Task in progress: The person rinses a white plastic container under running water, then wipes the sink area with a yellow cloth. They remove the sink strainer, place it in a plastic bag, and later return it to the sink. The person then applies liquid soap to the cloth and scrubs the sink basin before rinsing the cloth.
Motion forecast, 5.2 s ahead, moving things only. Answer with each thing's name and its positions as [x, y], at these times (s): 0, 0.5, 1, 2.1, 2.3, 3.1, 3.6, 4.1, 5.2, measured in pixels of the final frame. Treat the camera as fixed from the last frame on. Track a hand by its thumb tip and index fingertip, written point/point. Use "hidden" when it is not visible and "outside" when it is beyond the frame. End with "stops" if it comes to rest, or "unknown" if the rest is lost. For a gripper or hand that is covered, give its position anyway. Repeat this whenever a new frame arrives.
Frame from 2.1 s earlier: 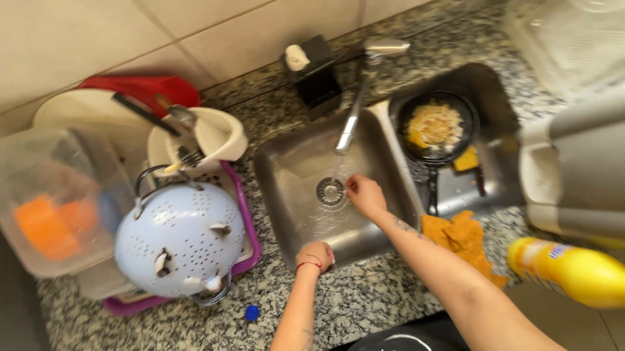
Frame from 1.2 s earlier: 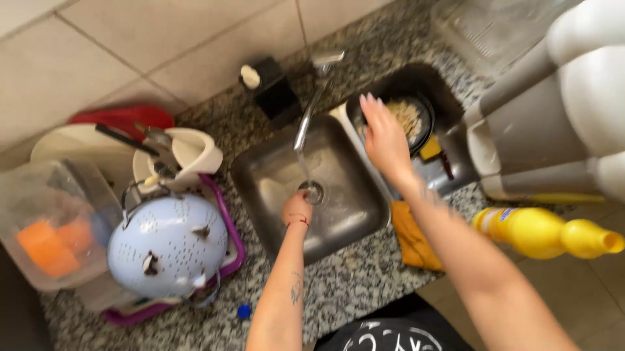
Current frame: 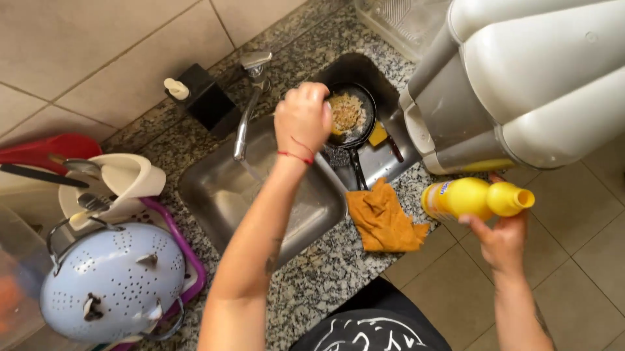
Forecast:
yellow plastic bottle: [471, 199] [409, 218] [393, 216] [359, 153] [328, 78] [300, 25] stops
orange-yellow cloth: [383, 219] [383, 219] [383, 219] [383, 219] [383, 219] [366, 216] [277, 224] [276, 242] [267, 210]
left hand: [325, 107]/[325, 96] [292, 229]/[292, 225] [288, 244]/[290, 243] [289, 244]/[290, 242] [285, 242]/[288, 241] [347, 211]/[342, 202] [263, 248]/[255, 251] [255, 249]/[246, 240] [243, 311]/[238, 289]
right hand: [464, 214]/[499, 182] [372, 218]/[389, 186] [338, 220]/[353, 194] [319, 144]/[340, 121] [305, 57]/[325, 43] [362, 185]/[366, 180] [297, 233]/[299, 230] [283, 225]/[280, 224] [308, 259]/[299, 241]

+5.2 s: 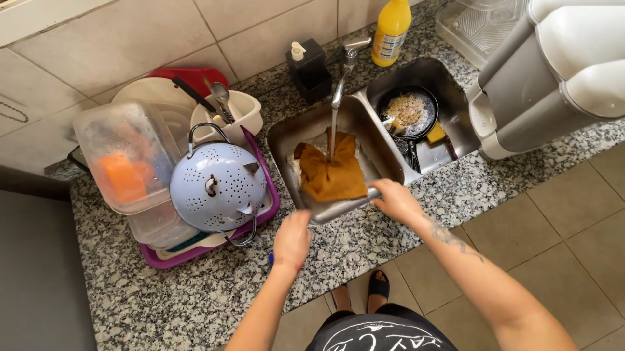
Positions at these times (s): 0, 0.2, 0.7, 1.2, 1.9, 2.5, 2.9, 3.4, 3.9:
yellow plastic bottle: [392, 29] [392, 29] [392, 29] [389, 27] [379, 175] [364, 232] [359, 259] [368, 272] [304, 287]
blue bottle cap: [270, 259] [270, 259] [302, 234] [356, 165] [399, 163] [403, 258] [419, 290] [386, 267] [301, 313]
left hand: [311, 234]/[311, 215] [280, 265]/[281, 245] [307, 238]/[299, 226] [367, 163]/[353, 160] [416, 164]/[391, 153] [453, 260]/[396, 190] [460, 269]/[454, 229] [415, 249]/[388, 213] [312, 297]/[293, 293]
right hand: [374, 203]/[367, 188] [367, 208]/[363, 203] [374, 153]/[372, 139] outside [383, 188]/[393, 153] [365, 258]/[375, 220] [380, 283]/[378, 244] [383, 296]/[358, 241] [317, 314]/[288, 223]

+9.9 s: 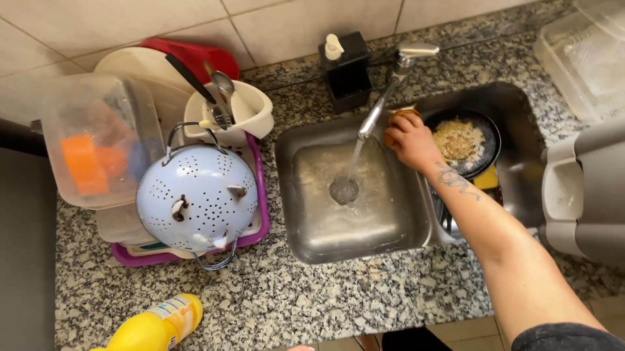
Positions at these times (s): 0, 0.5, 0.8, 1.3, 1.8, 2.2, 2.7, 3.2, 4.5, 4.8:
orange-yellow cloth: [398, 124] [418, 193] [413, 148] [371, 156] [366, 162] [332, 154] [298, 220] [311, 258] [382, 192] [324, 213]
chrome faucet lever: [418, 51] [418, 51] [418, 51] [418, 51] [420, 60] stops
right hand: [394, 147]/[390, 135] [424, 204]/[410, 207] [423, 149]/[402, 155] [364, 172]/[368, 157] [370, 160]/[378, 147] [311, 173]/[312, 154] [290, 213]/[297, 210] [302, 260]/[305, 262] [384, 213]/[359, 188] [325, 232]/[318, 227]

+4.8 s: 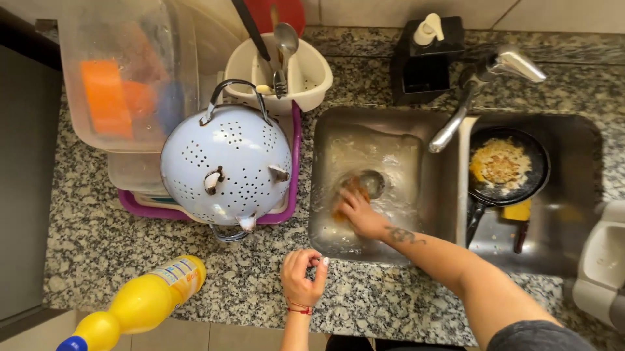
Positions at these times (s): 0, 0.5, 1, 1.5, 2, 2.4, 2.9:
orange-yellow cloth: [347, 198] [361, 126] [446, 135] [471, 124] [459, 229] [469, 240] [377, 251]
right hand: [343, 218]/[337, 211] [366, 145]/[349, 139] [442, 144]/[441, 128] [455, 138]/[458, 125] [445, 258]/[441, 249] [450, 260]/[456, 257] [366, 247]/[371, 253]

